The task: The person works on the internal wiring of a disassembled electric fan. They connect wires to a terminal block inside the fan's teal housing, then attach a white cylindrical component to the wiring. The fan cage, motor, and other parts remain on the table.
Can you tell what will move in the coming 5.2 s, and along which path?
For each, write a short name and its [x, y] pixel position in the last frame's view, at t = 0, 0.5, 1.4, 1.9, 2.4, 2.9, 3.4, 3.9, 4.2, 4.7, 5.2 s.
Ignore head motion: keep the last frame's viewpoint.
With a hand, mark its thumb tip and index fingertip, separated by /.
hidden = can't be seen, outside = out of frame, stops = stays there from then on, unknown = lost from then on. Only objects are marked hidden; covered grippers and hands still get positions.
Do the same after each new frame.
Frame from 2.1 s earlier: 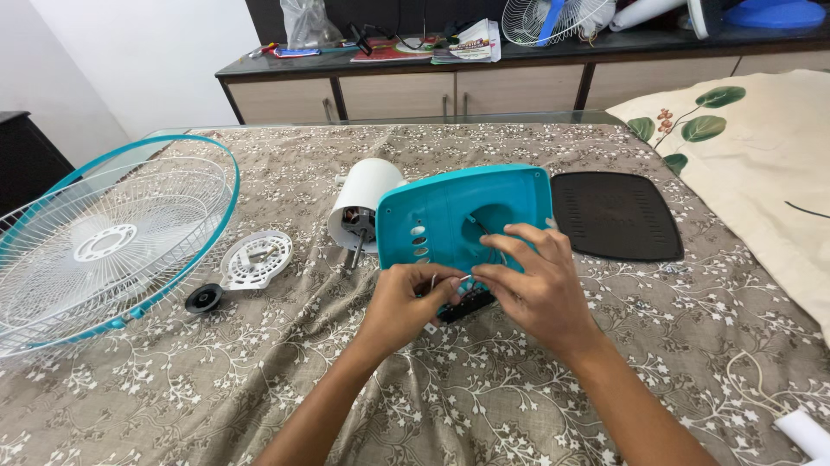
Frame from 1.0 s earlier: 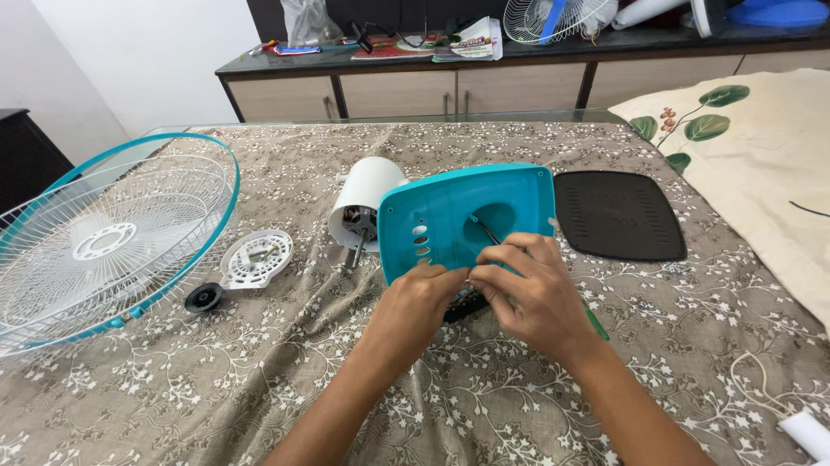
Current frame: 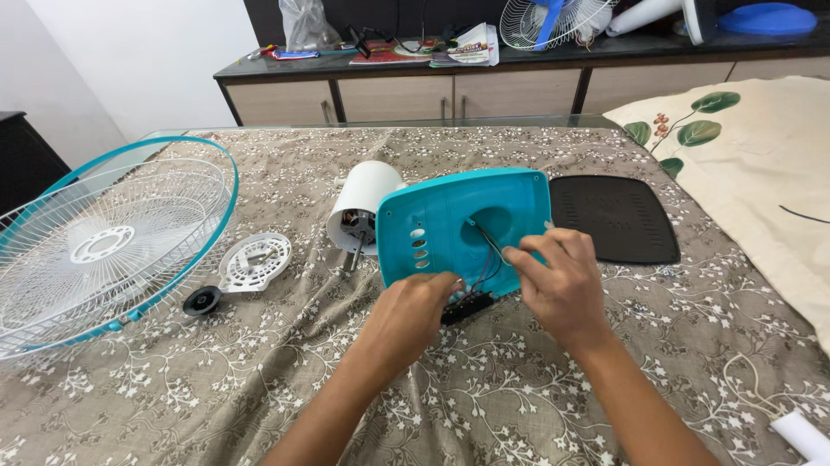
white cylindrical capacitor with leads: hidden hidden [451, 304] [463, 295] [620, 236] [613, 258] [614, 269] stops
black switch terminal block with white buttons: [468, 307] [460, 310] hidden hidden [466, 305] [470, 301] [472, 299] [472, 286] [473, 291] [463, 287] [463, 287]
left hand: [445, 290]/[454, 286] [439, 297]/[449, 292] [418, 246]/[443, 238] [398, 240]/[410, 235] [424, 251]/[434, 249] [467, 325]/[464, 285] [460, 316]/[465, 271] [460, 301]/[466, 265] [459, 315]/[469, 277] [389, 250]/[357, 237] [393, 261]/[378, 244]
right hand: [516, 264]/[506, 252] [473, 294]/[468, 281] [463, 292]/[490, 279] [452, 308]/[450, 271] [606, 235]/[636, 219] [604, 268]/[618, 248] [518, 274]/[526, 268] [494, 294]/[488, 269] [496, 294]/[490, 274] [560, 243]/[574, 221] [542, 252]/[550, 238]

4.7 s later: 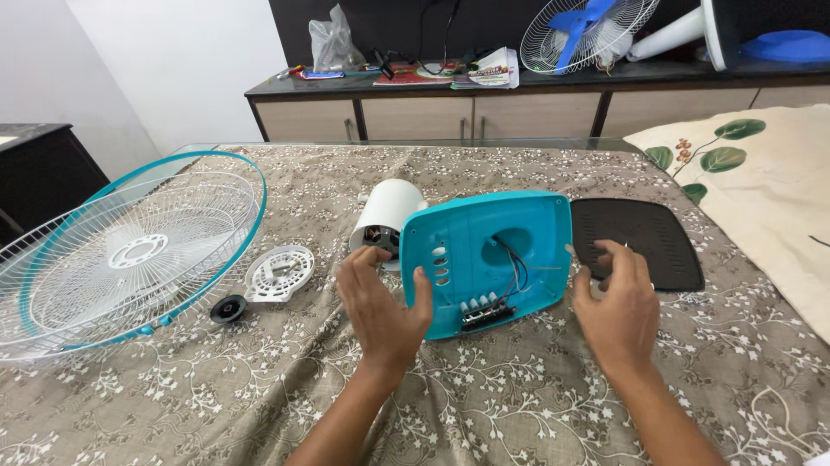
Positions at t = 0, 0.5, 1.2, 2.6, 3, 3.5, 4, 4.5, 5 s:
black switch terminal block with white buttons: [486, 315] [486, 315] [486, 315] hidden hidden [486, 305] [491, 306] [506, 308] [504, 303]
left hand: [416, 270]/[385, 257] [417, 281]/[403, 263] [384, 278]/[374, 265] [387, 262]/[387, 261] [348, 251]/[297, 242] [388, 272]/[360, 238] [386, 276]/[387, 252] [387, 279]/[372, 245] [371, 287]/[350, 236]
right hand: [585, 270]/[600, 249] [565, 278]/[574, 265] [481, 312]/[493, 275] [475, 329]/[466, 313] [478, 325]/[471, 305] [487, 316]/[486, 295] [492, 317]/[496, 300] [489, 335]/[531, 292] [500, 319]/[529, 297]

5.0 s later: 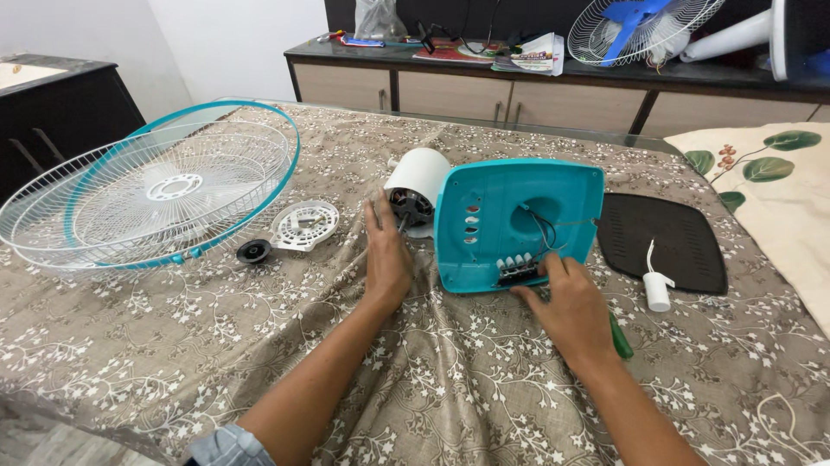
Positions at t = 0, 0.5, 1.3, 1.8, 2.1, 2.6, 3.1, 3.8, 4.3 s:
left hand: [389, 246]/[375, 194] [390, 237]/[380, 181] [407, 225]/[392, 231] [400, 220]/[387, 245] [405, 227]/[388, 240] [396, 215]/[384, 244] [404, 223]/[389, 230] [405, 220]/[390, 253] [408, 223]/[387, 254]
right hand: [513, 289]/[544, 272] [516, 287]/[542, 282] [519, 290]/[541, 289] [525, 288]/[537, 279] [531, 286]/[533, 281] [529, 287]/[533, 281] [471, 272]/[481, 256] [476, 262]/[474, 260] [476, 260]/[469, 255]

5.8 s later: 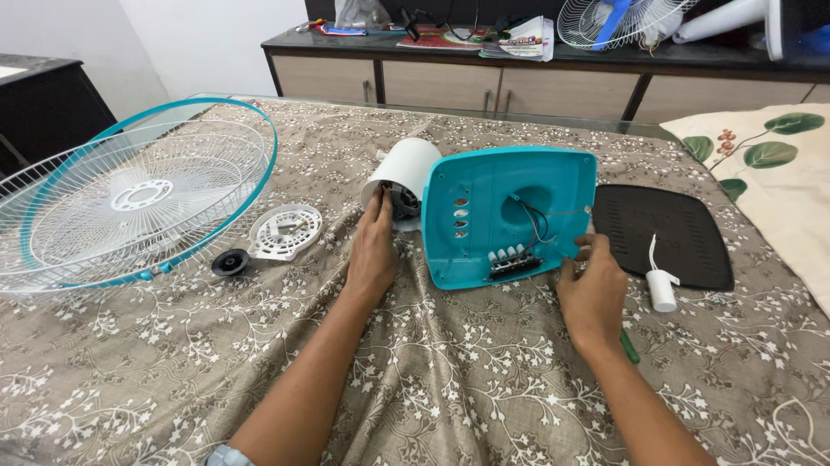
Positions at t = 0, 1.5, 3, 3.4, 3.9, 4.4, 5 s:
left hand: [375, 240]/[382, 187] [446, 224]/[417, 202] [476, 282]/[467, 278] [483, 256]/[481, 250] [480, 276]/[473, 272] [476, 280]/[468, 282] [501, 276]/[470, 288]
right hand: [565, 260]/[580, 243] [573, 264]/[583, 245] [539, 278]/[540, 267] [536, 276]/[540, 264] [536, 274]/[537, 264] [577, 262]/[584, 258] [652, 284]/[689, 269]

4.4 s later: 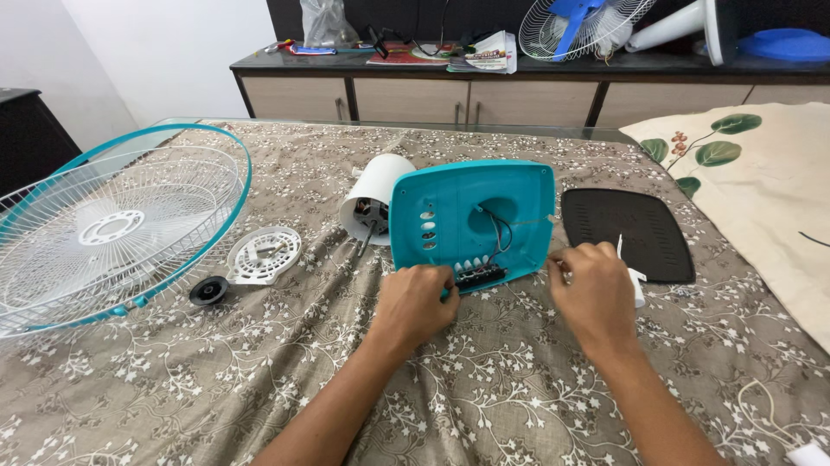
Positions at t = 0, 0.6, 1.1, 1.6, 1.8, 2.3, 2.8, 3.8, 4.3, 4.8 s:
white cylindrical capacitor with leads: [637, 289] [629, 277] [611, 278] [525, 311] [502, 325] [487, 343] [506, 294] hidden hidden hidden
left hand: [452, 289]/[444, 292] [475, 284]/[446, 297] [492, 294]/[468, 311] [499, 283]/[497, 271] [488, 269]/[494, 266] [494, 276]/[504, 277] [506, 288]/[503, 286] [500, 305]/[499, 302] [496, 310]/[504, 299] [498, 315]/[498, 312]
right hand: [547, 264]/[553, 260] [619, 280]/[651, 263] [593, 277]/[622, 255] [509, 315]/[527, 286] [485, 330]/[507, 302] [500, 307]/[510, 288] [517, 293]/[509, 289] [513, 310]/[514, 293] [515, 307]/[519, 296] [519, 311]/[520, 299]

